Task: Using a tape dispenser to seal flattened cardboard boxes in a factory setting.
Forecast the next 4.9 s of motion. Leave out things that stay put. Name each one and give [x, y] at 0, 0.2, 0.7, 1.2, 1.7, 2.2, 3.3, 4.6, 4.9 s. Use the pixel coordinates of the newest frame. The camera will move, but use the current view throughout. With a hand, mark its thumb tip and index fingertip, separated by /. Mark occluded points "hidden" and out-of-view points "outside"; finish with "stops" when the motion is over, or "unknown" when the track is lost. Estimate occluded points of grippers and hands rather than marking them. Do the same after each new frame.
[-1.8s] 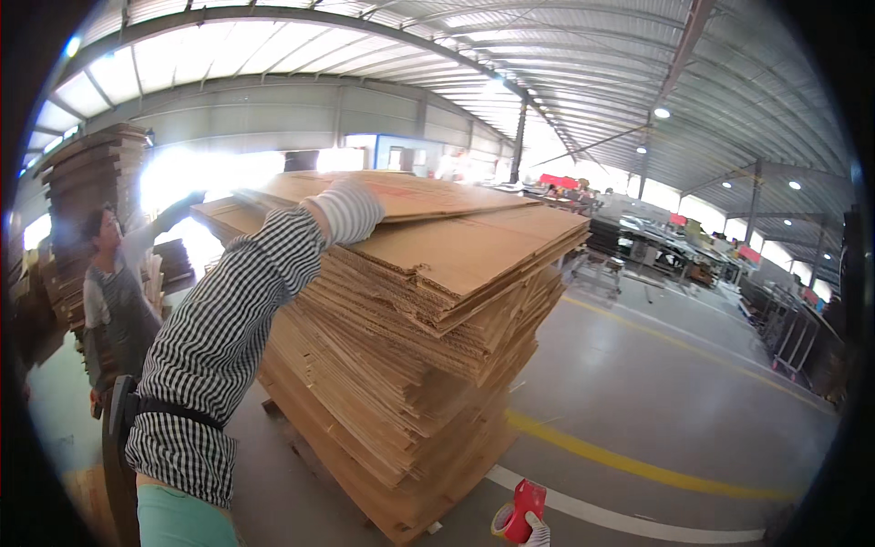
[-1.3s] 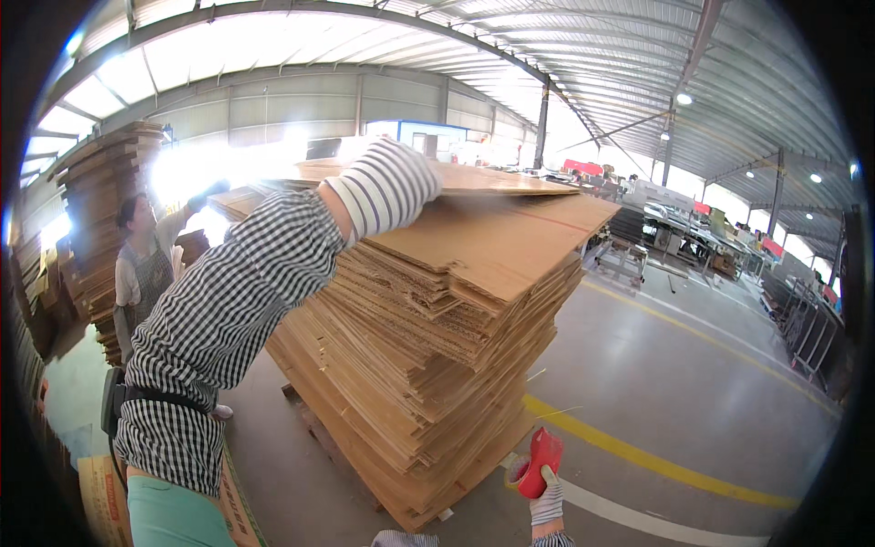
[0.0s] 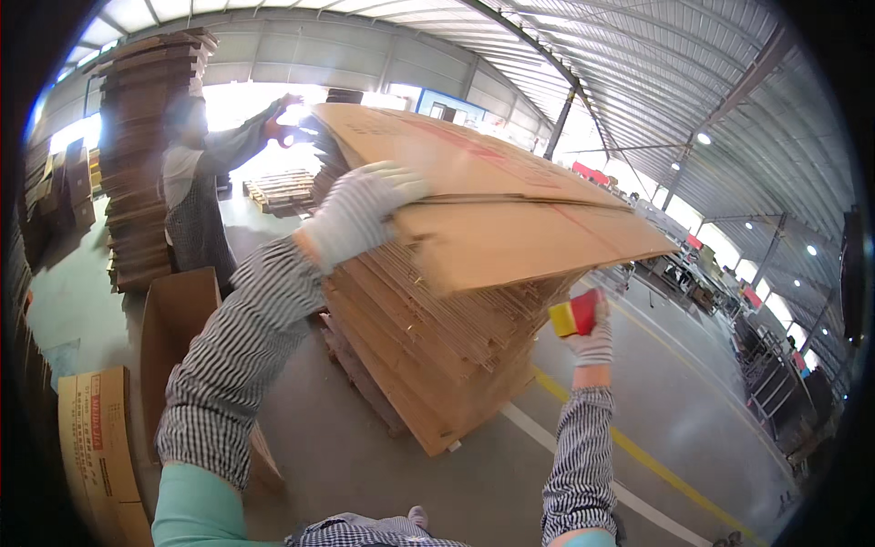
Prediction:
red tape dispenser: [577, 315] [537, 313] hidden hidden hidden [456, 442] [491, 461] [420, 457] [401, 464]
flattened printed cardboard box: [458, 161] [406, 161] [367, 179] [262, 213] [280, 246] [253, 299] [307, 399] [287, 408] [287, 408]
flattened printed cardboard box: [533, 243] [453, 264] [416, 324] [385, 397] [400, 424] [348, 422] hidden hidden hidden
left hand: [423, 237]/[428, 185] [280, 252]/[291, 205] [200, 318]/[203, 285] [146, 416]/[147, 392] [127, 456]/[125, 430] [220, 463]/[223, 455] [345, 494]/[348, 501] [390, 474]/[387, 482] [347, 489]/[348, 499]
right hand: [605, 298]/[597, 293] [573, 284]/[558, 282] [569, 279]/[552, 270] [528, 315]/[509, 313] [467, 354]/[452, 361] [446, 434]/[442, 448] [489, 442]/[486, 454] [444, 451]/[428, 445] [422, 461]/[410, 444]

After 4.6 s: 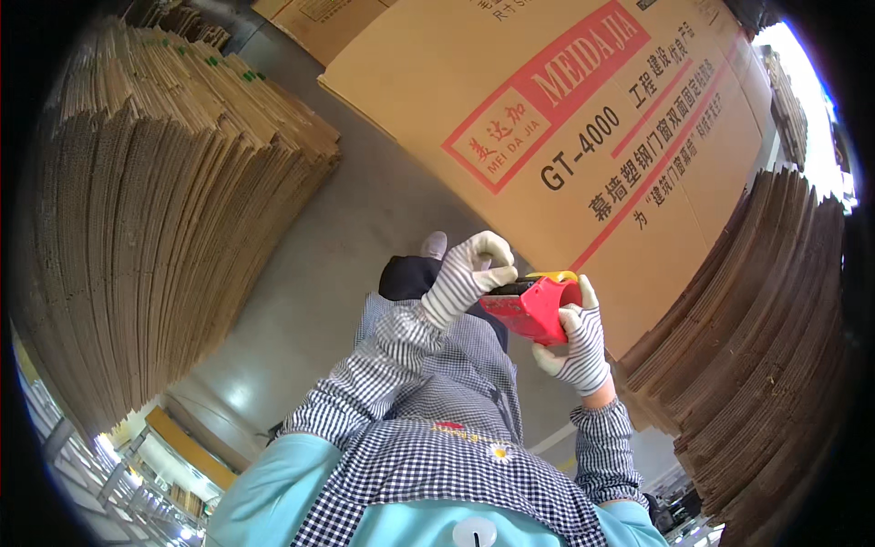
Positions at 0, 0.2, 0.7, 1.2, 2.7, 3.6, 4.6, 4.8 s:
red tape dispenser: [535, 306] [525, 276] [503, 247] [592, 355] [617, 287] [610, 385] stops
flattened printed cardboard box: [574, 123] [574, 123] [574, 123] [583, 146] [640, 107] [637, 94] [625, 95] [622, 93]
left hand: [511, 269]/[498, 266] [482, 209]/[468, 211] [415, 153]/[347, 139] [403, 135]/[393, 147] [578, 334]/[570, 325] [494, 211]/[497, 214] [506, 217]/[506, 217] [506, 216]/[506, 216]
right hand: [541, 336]/[551, 320] [529, 306]/[552, 286] [500, 256]/[528, 252] [590, 355]/[605, 360] [598, 302]/[623, 298] [612, 388]/[608, 383] stops

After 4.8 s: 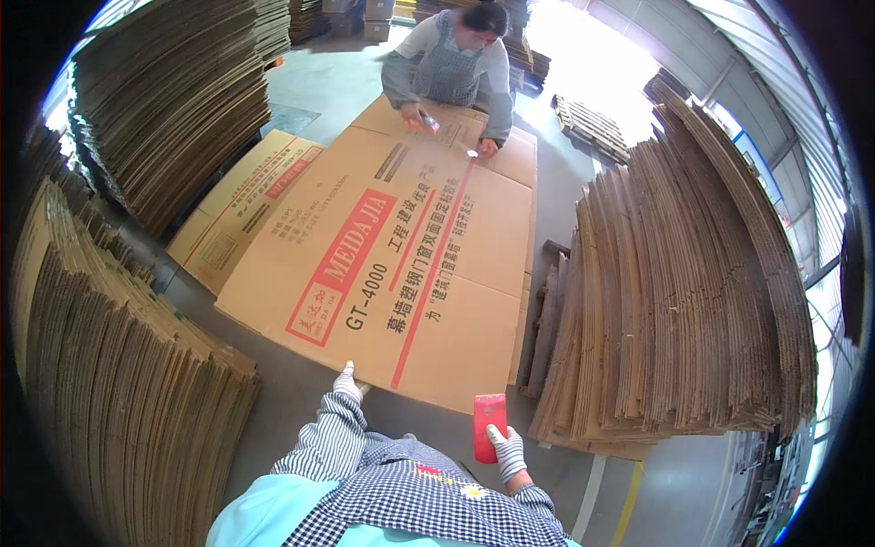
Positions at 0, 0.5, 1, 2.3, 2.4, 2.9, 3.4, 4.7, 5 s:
red tape dispenser: [489, 427] [491, 425] [496, 422] [491, 412] [506, 410] [469, 370] [412, 361] [505, 370] [506, 373]
flattened printed cardboard box: [396, 246] [397, 250] [394, 253] [436, 230] [438, 232] [437, 252] stops
left hand: [348, 360]/[354, 363] [344, 349]/[349, 350] [356, 340]/[347, 333] [438, 305]/[444, 293] [422, 306]/[429, 294] [427, 346]/[449, 358] [380, 342]/[380, 344] [322, 332]/[318, 334] [356, 327]/[334, 326]
right hand: [488, 427]/[491, 426] [481, 437]/[494, 429] [485, 433]/[497, 425] [485, 422]/[492, 414] [501, 418]/[506, 411] [474, 383]/[469, 368] [415, 366]/[423, 360] [499, 383]/[511, 373] [505, 381]/[522, 372]

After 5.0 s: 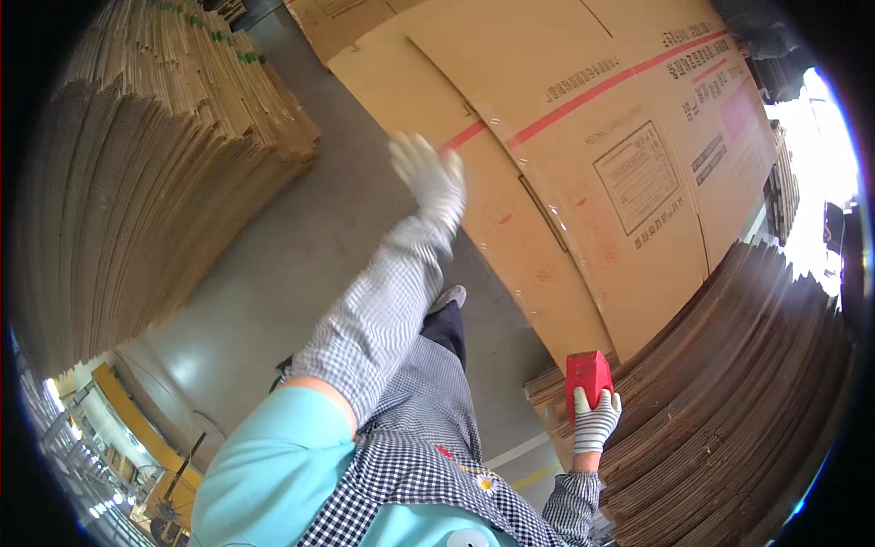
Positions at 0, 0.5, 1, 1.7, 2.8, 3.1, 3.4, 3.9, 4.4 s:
red tape dispenser: [588, 382] [636, 367] [693, 266] [687, 159] [717, 210] [727, 264] [720, 242] [668, 232] [686, 191]
left hand: [456, 159]/[420, 135] [567, 380]/[564, 379] [607, 170]/[640, 217] [627, 53]/[617, 48] [609, 49]/[604, 56] [610, 111]/[610, 133] [702, 173]/[719, 213] [548, 37]/[550, 51] [659, 126]/[676, 168]
right hand: [579, 393]/[603, 396] [658, 378]/[638, 356] [698, 299]/[696, 268] [694, 149]/[690, 161] [702, 215]/[706, 216] [731, 261]/[738, 269] [732, 254]/[722, 245] [672, 232]/[679, 235] [701, 198]/[690, 197]

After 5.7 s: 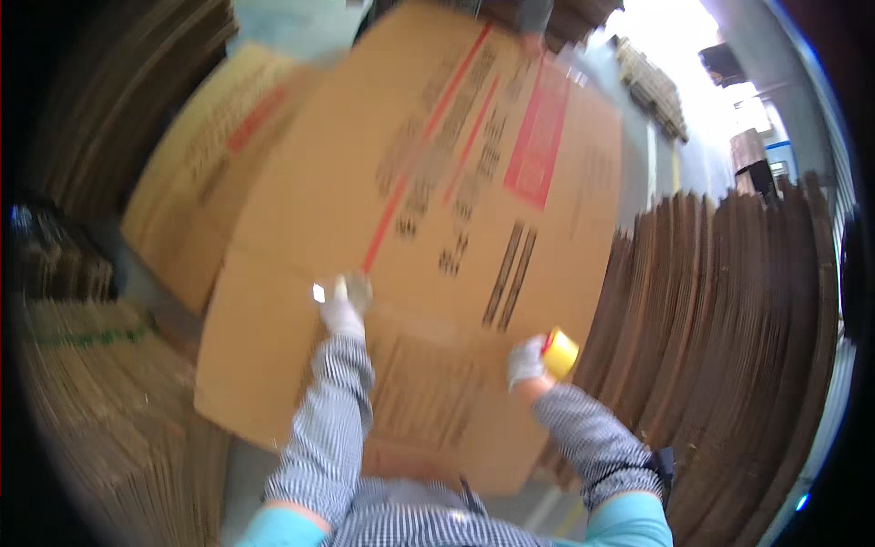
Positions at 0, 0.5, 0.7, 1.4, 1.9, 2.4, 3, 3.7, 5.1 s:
red tape dispenser: [555, 353] [565, 430] [575, 459] [558, 485] [571, 512] [566, 522] [562, 504] [550, 520] [438, 545]
flattened printed cardboard box: [424, 239] [416, 235] [422, 263] hidden [437, 361] [426, 356] [414, 324] [414, 303] [239, 230]
left hand: [304, 289]/[307, 286] [268, 426]/[246, 444] [331, 450]/[343, 437] unknown
right hand: [514, 352]/[513, 347] [563, 430]/[577, 429] [576, 459]/[584, 459] [564, 487]/[564, 485] [575, 510]/[573, 511] [570, 517]/[567, 516] [568, 508]/[564, 508] [560, 521]/[551, 519] outside/[440, 536]

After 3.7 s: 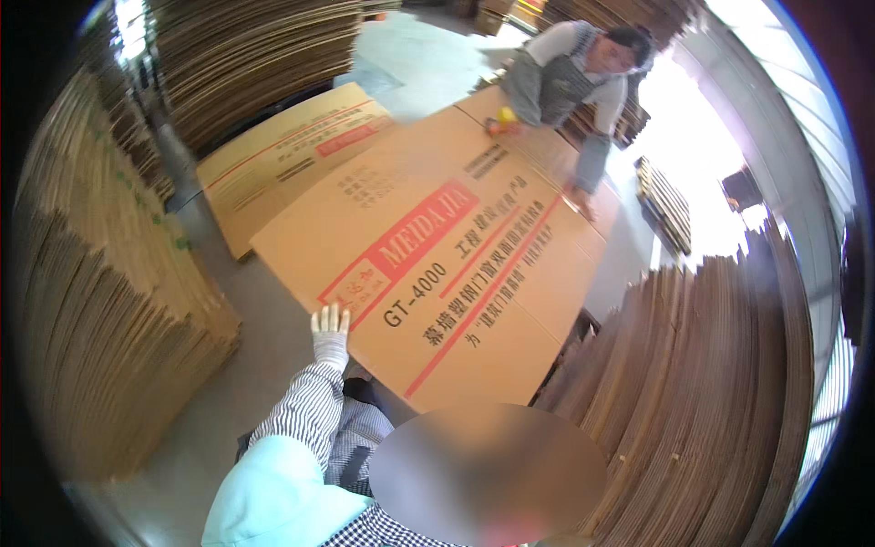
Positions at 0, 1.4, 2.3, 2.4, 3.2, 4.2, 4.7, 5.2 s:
red tape dispenser: [511, 526] [397, 374] [428, 440] [449, 484] outside outside outside outside
flattened printed cardboard box: [444, 246] [342, 160] [334, 174] stops
left hand: [344, 336]/[348, 313] [271, 275]/[273, 277] [286, 367]/[287, 367] [312, 384]/[313, 385] [458, 378]/[457, 372] unknown
right hand: [524, 527]/[512, 530] [407, 363]/[403, 367] [446, 456]/[440, 469] [461, 478]/[455, 490] outside outside outside outside

